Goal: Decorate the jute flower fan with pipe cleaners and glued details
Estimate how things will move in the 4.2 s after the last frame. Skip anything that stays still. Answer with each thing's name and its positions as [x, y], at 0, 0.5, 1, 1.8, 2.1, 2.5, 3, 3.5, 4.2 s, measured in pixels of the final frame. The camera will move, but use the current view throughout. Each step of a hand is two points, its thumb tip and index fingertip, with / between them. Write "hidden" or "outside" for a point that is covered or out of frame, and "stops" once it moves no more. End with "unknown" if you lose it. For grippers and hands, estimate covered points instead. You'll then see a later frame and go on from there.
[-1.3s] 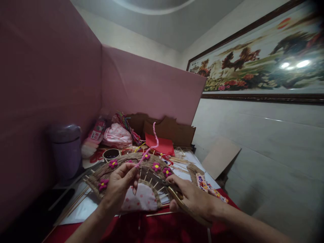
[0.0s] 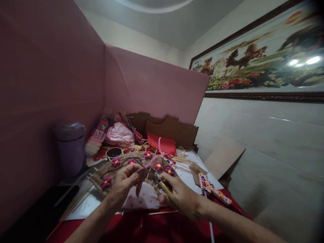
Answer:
long pink pipe cleaner: [158, 154] [166, 148] [167, 159] hidden hidden hidden hidden hidden hidden
small pink pipe cleaner piece: hidden [140, 167] hidden hidden hidden hidden [167, 168] [182, 177] [182, 177]
gold-handled scissors: [162, 184] [174, 144] [170, 159] [175, 159] stops
left hand: [143, 171]/[144, 176] [140, 167]/[139, 172] [140, 168]/[137, 172] [149, 175]/[144, 180] [147, 174]/[144, 179] [154, 169]/[152, 170] [172, 170]/[169, 171] [185, 177]/[180, 179] [186, 177]/[180, 179]
right hand: [155, 200]/[160, 189] [172, 153]/[175, 150] [173, 161]/[169, 156] [186, 154]/[185, 157] [216, 150]/[213, 153] [208, 161]/[205, 166] [202, 169]/[201, 175] [186, 183]/[183, 180] [186, 179]/[184, 183]

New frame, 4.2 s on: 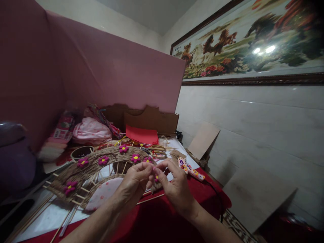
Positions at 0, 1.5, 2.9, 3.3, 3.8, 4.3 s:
small pink pipe cleaner piece: [154, 167] [152, 172] [151, 173] stops
floral hot glue gun: [189, 169] [187, 168] [204, 152] [201, 158] [176, 178] [175, 180]
left hand: [156, 167]/[152, 170] [153, 173]/[149, 168] stops
right hand: [157, 169]/[155, 173] [191, 172]/[188, 166] [203, 155]/[200, 156] [200, 161]/[195, 165] [176, 187]/[179, 200] [173, 190]/[175, 196]

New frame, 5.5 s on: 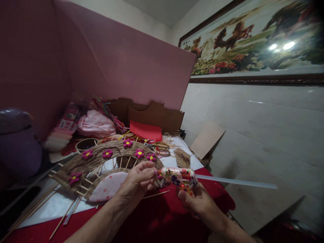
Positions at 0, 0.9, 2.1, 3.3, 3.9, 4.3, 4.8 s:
floral hot glue gun: [181, 179] [195, 160] [179, 164] [179, 164] [179, 164] hidden hidden
jute flower fan: [115, 167] [115, 167] [118, 161] stops
left hand: [157, 171]/[153, 165] [157, 171]/[153, 165] [138, 133]/[139, 125] [137, 134]/[141, 129] stops
right hand: [179, 191]/[174, 190] [195, 165]/[190, 159] [142, 152]/[148, 150] [141, 151]/[145, 150] stops

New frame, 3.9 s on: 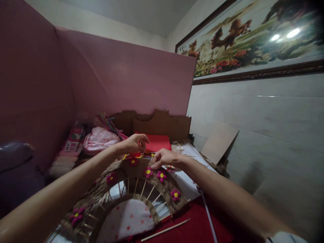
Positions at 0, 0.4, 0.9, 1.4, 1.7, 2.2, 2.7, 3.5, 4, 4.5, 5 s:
left hand: [144, 150]/[148, 144] [143, 148]/[147, 143] [143, 150]/[147, 145] [144, 151]/[146, 145] [144, 151]/[145, 147] [143, 152]/[145, 150] [142, 153]/[144, 152] [142, 152]/[141, 155] [140, 152]/[143, 154] [140, 154]/[143, 155] [142, 152]/[139, 155]

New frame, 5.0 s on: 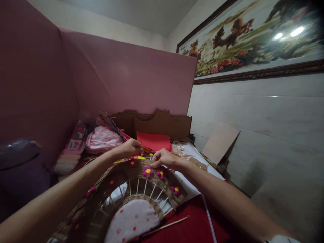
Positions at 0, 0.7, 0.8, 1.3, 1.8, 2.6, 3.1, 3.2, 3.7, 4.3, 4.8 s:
jute flower fan: [127, 190] [127, 192] [128, 193] [124, 191] [124, 191] [124, 192] [122, 194] stops
left hand: [144, 150]/[140, 154] [142, 153]/[142, 156] [142, 153]/[142, 155] [143, 184]/[150, 180] [146, 198]/[151, 197] [145, 197]/[151, 197] [143, 202]/[150, 200] [142, 205]/[149, 204] [140, 209]/[144, 221] [144, 212]/[144, 228] [145, 212]/[144, 228]
right hand: [149, 169]/[153, 165] [148, 169]/[153, 165] [149, 169]/[153, 165] [151, 160]/[156, 164] [138, 151]/[144, 155] [138, 151]/[143, 155] [151, 143]/[152, 146] [155, 144]/[156, 146] [168, 150]/[171, 154] [171, 161]/[168, 161] [170, 165]/[169, 165]

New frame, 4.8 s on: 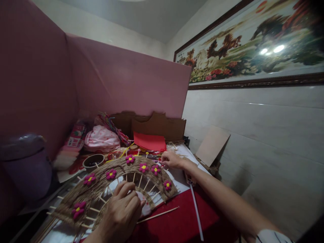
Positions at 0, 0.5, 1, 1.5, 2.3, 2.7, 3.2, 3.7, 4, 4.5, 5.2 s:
long pink pipe cleaner: [161, 162] [168, 136] [160, 172] [168, 206] [145, 169] [154, 174] [151, 167] [152, 170] [152, 169] [149, 170] [151, 173]
left hand: [140, 200]/[139, 213] [142, 200]/[140, 213] [133, 179]/[139, 171] [146, 194]/[149, 195] [116, 174]/[118, 173] [123, 176]/[121, 173] [124, 182]/[121, 179] [124, 181]/[124, 180] [124, 181]/[124, 180] [122, 181]/[121, 185] [118, 180]/[119, 185]
right hand: [164, 163]/[163, 164] [168, 137]/[169, 139] [159, 173]/[160, 176] [166, 210]/[164, 209] [123, 177]/[118, 176] [124, 181]/[122, 177] [125, 183]/[124, 180] [126, 182]/[125, 181] [126, 182]/[126, 181] [124, 186]/[123, 184] [127, 184]/[124, 184]

